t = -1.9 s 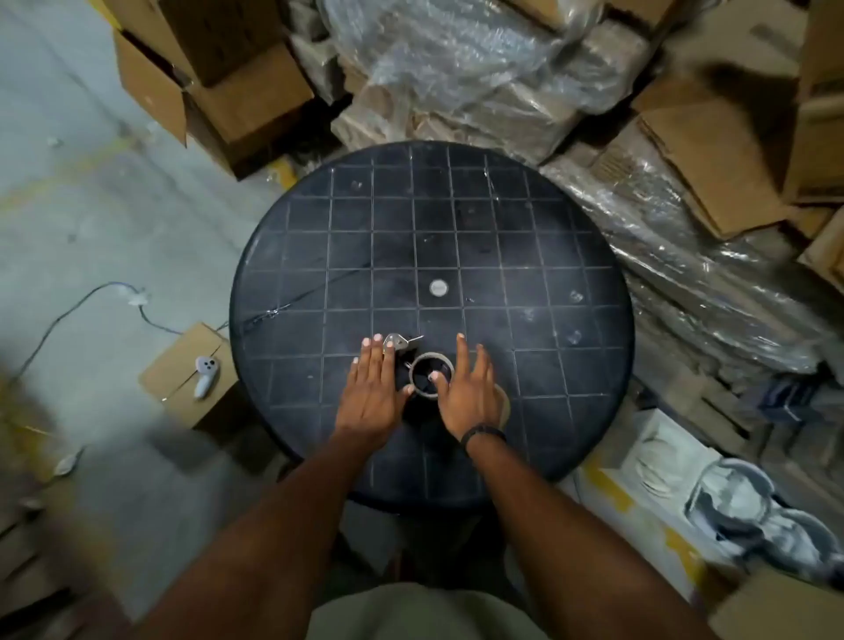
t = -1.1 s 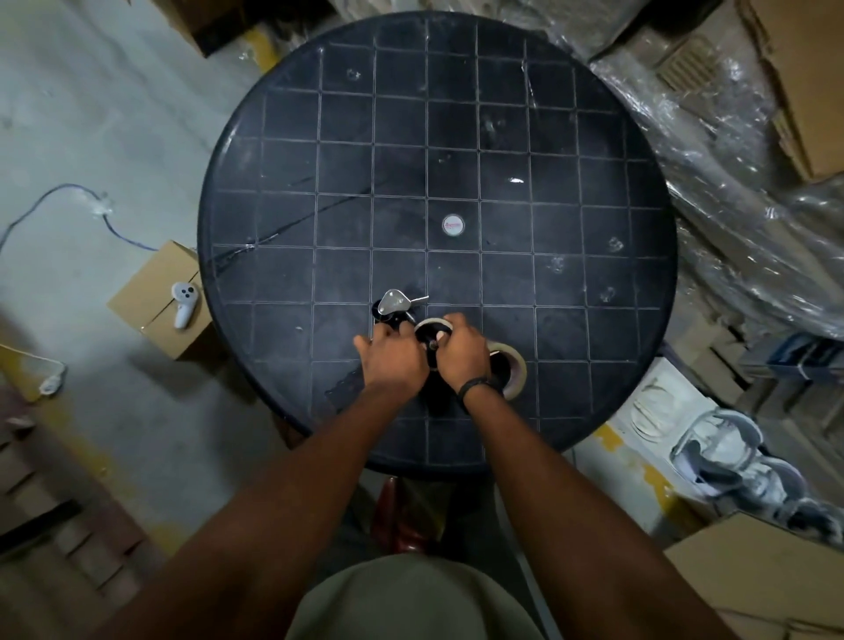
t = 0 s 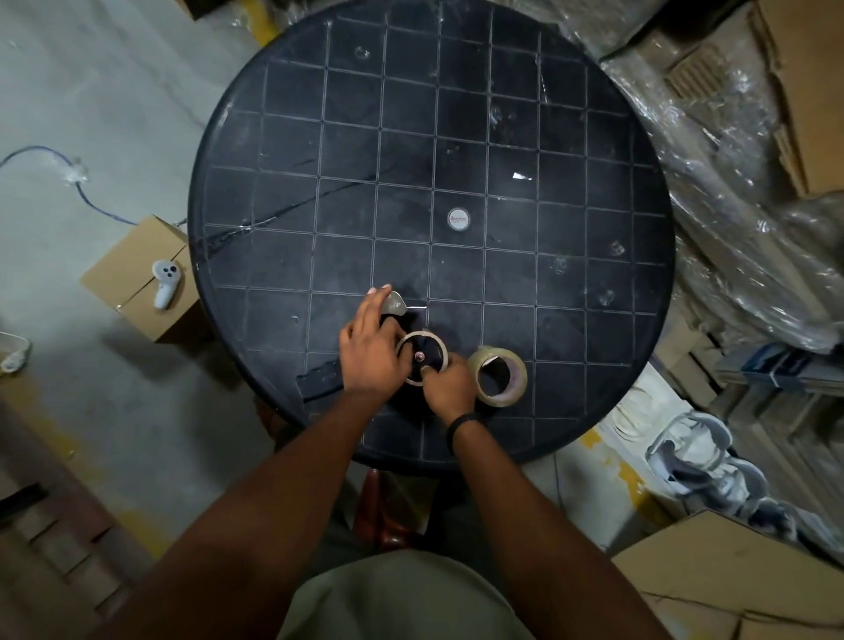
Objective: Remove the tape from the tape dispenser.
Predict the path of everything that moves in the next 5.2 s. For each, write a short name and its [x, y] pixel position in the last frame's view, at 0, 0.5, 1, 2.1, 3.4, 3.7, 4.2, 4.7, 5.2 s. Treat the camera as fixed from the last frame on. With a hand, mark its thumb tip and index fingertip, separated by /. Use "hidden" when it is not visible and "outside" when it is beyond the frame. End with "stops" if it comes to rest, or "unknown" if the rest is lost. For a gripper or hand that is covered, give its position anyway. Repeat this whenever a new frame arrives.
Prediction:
thin, nearly empty tape roll: [422, 358] [422, 357] [421, 358] [421, 357] [419, 356] [419, 355] [421, 359] [420, 355] [487, 355]
left hand: [408, 346]/[401, 338] [408, 351]/[402, 339] [410, 353]/[408, 321] [406, 349]/[402, 342] [412, 354]/[403, 344] [408, 356]/[412, 322] [409, 352]/[414, 333] [395, 353]/[398, 327] [462, 333]/[460, 285]
right hand: [422, 368]/[433, 363] [425, 359]/[432, 355] [429, 356]/[436, 342] [419, 356]/[440, 352] [424, 358]/[444, 353] [413, 358]/[437, 353] [423, 365]/[437, 365] [407, 365]/[436, 346] [491, 371]/[493, 343]

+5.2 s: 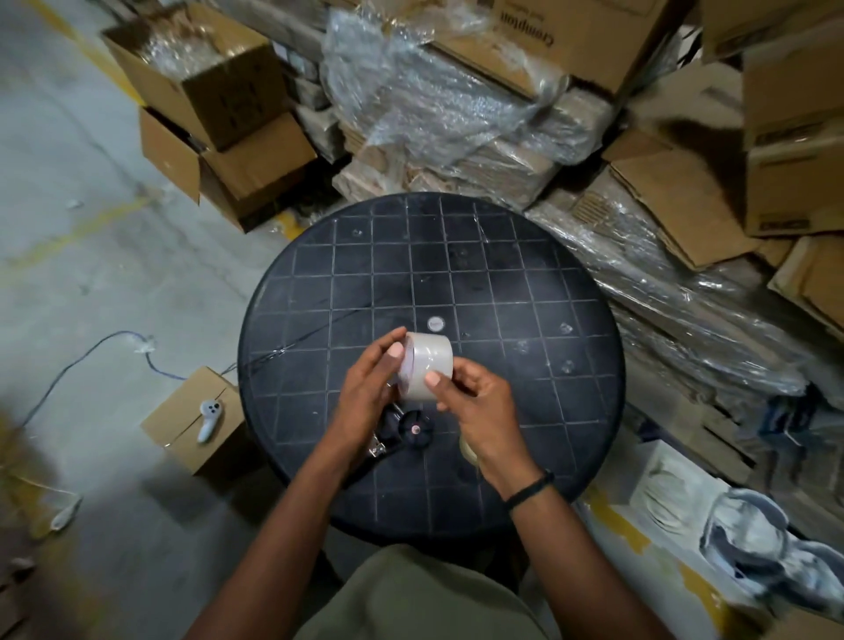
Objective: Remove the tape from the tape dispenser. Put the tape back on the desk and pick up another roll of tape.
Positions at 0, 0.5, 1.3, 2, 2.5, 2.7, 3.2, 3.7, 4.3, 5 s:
thin, nearly empty tape roll: [425, 366] [441, 382] [471, 376] [439, 366] [446, 381] stops
full yellowish tape roll: [470, 449] [470, 449] [470, 449] [470, 449] [470, 449] [470, 449] [470, 449] [470, 449] [470, 449] [485, 437]
left hand: [408, 354]/[408, 333] [416, 347]/[432, 355] [439, 355]/[455, 360] [411, 361]/[411, 347] [416, 425]/[410, 392] [408, 445]/[404, 402] [383, 428]/[375, 403] [363, 397]/[363, 411] [350, 406]/[350, 420] [460, 443]/[463, 436]
right hand: [429, 375]/[430, 361] [439, 418]/[446, 381] [463, 422]/[510, 336] [456, 365]/[455, 357] [456, 384]/[455, 384] [454, 386]/[456, 386] [485, 406]/[485, 399] [379, 417]/[367, 388] [374, 411]/[371, 387] [486, 452]/[500, 447]

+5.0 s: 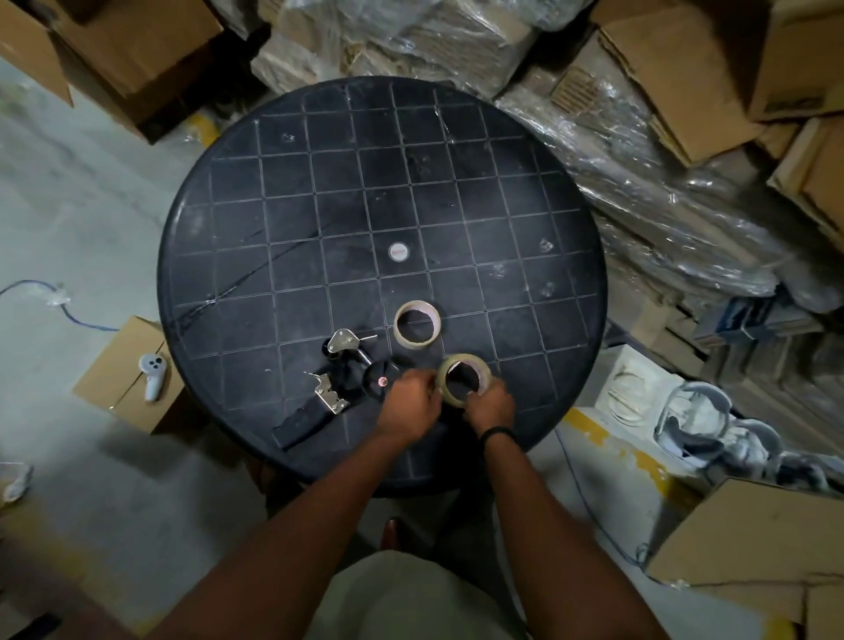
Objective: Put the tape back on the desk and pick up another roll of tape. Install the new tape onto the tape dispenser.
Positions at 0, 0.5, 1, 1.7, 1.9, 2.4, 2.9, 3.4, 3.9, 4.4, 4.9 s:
full yellowish tape roll: [464, 380] [444, 363] [437, 345] [410, 381] [402, 405] [397, 391] [397, 389] [393, 382] [376, 383] stops
left hand: [438, 393]/[440, 383] [450, 387]/[425, 363] [391, 355]/[400, 354] [374, 394]/[377, 396] [365, 433]/[370, 426] [351, 420]/[352, 412] [323, 403]/[322, 398] [281, 375]/[280, 373] [256, 386]/[257, 384] [257, 362]/[257, 360] [262, 360]/[259, 358]
right hand: [466, 396]/[480, 387] [450, 390]/[451, 369] [461, 354]/[471, 319] [405, 400]/[426, 366] [420, 412]/[423, 380] [422, 396]/[420, 367] [429, 389]/[411, 354] [399, 375]/[378, 353] [388, 371]/[367, 355] [355, 365]/[362, 344] [343, 391]/[367, 332]

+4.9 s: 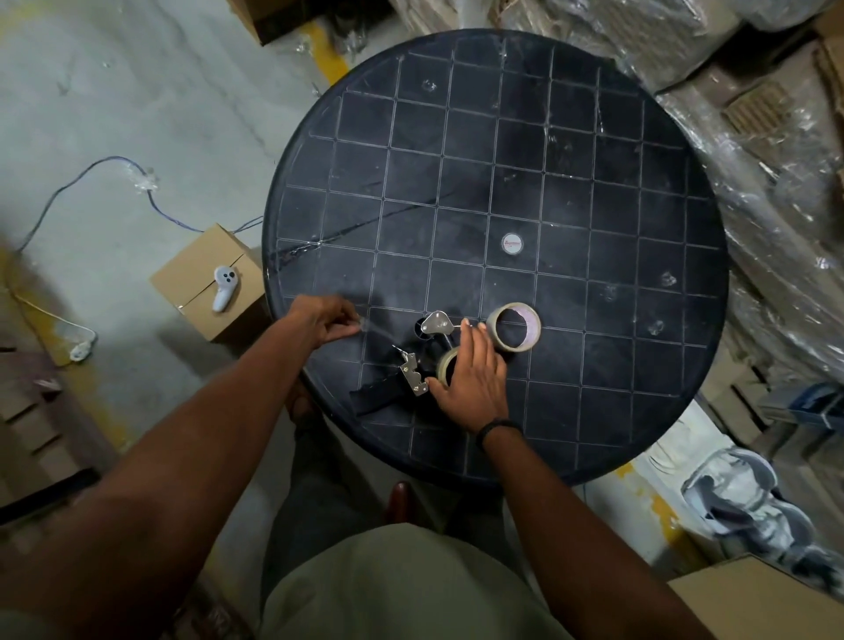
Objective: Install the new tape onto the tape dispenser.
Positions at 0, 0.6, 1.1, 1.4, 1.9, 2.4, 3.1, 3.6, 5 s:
black handheld tape dispenser: [427, 364] [428, 364] [430, 364] [430, 365] [432, 368] [433, 372] [459, 375] [448, 391] [449, 380]
full yellowish tape roll: [463, 373] [467, 371] [475, 369] [479, 369] [480, 369] [476, 368] [474, 349] [452, 361] [450, 356]
left hand: [355, 320]/[354, 319] [441, 293]/[436, 296] [458, 308]/[440, 309] [453, 297]/[437, 308] [453, 296]/[430, 311] [455, 334]/[433, 329] [435, 352]/[453, 344] [438, 358]/[438, 330] [412, 416]/[422, 341]
right hand: [429, 378]/[468, 325] [432, 381]/[457, 322] [434, 377]/[455, 320] [391, 367]/[442, 322] [403, 347]/[445, 324] [395, 396]/[401, 392] [444, 415]/[449, 415] [424, 421]/[431, 432] [431, 423]/[438, 426]

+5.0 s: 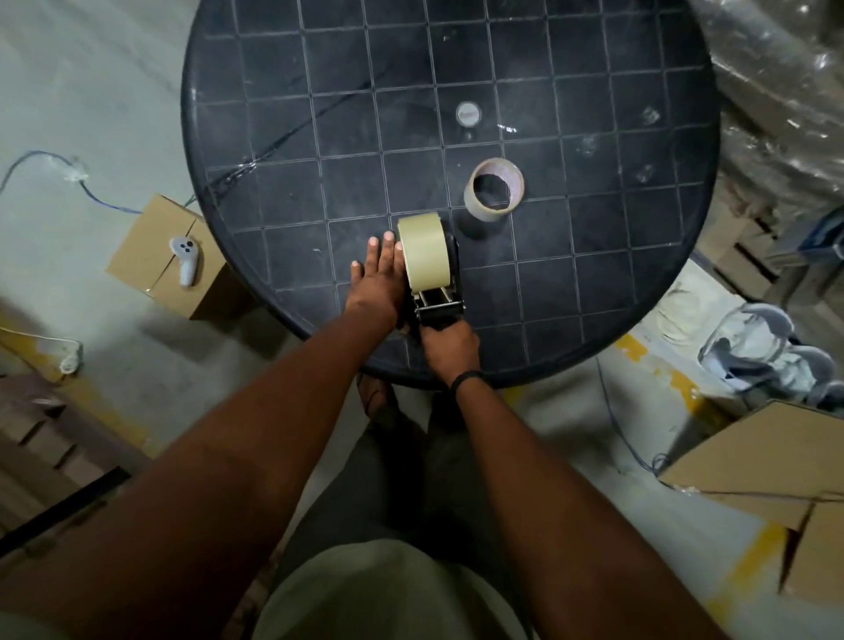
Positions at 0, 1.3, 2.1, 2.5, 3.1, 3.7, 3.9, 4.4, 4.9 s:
black handheld tape dispenser: [434, 284] [438, 329] [454, 427] [451, 441] [447, 442] [449, 439] [452, 437] [451, 428] [509, 473]
full yellowish tape roll: [425, 251] [429, 292] [446, 424] [442, 439] [436, 436] [437, 418] [440, 416] [440, 398] [497, 439]
left hand: [402, 327]/[394, 246] [398, 329]/[395, 255] [426, 358]/[396, 255] stops
right hand: [421, 325]/[431, 329] [428, 369]/[436, 380] [439, 468]/[440, 468] [440, 481]/[439, 473] [437, 481]/[443, 476] [439, 477]/[444, 486] [440, 475]/[447, 488] [442, 472]/[450, 480] [488, 509]/[495, 524]

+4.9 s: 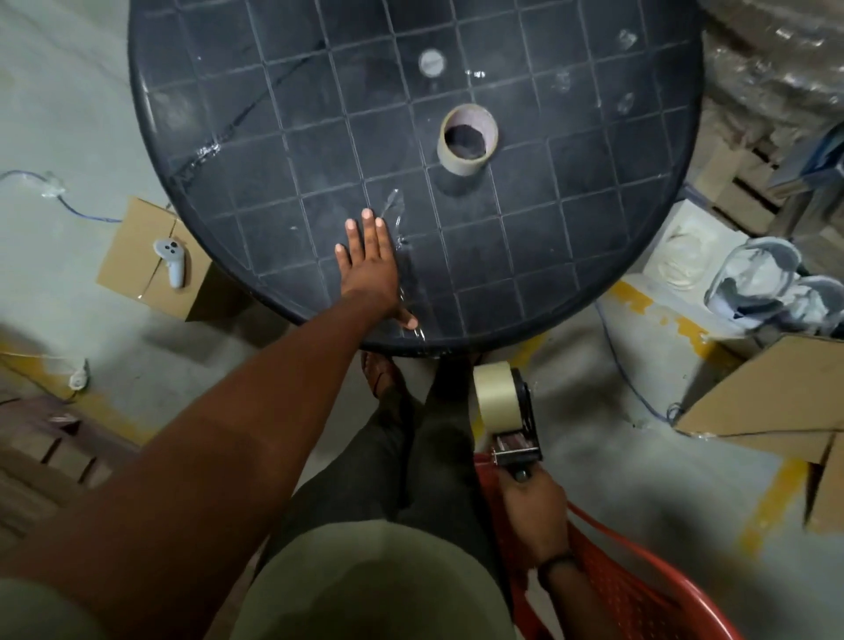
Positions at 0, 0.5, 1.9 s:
black handheld tape dispenser: [513, 429] [467, 263] [443, 220]
full yellowish tape roll: [498, 397] [412, 251] [399, 209]
left hand: [421, 328]/[371, 224] [417, 314]/[378, 222] [391, 281]/[380, 226]
right hand: [495, 466]/[504, 480] [453, 319]/[476, 309] [438, 276]/[468, 259]

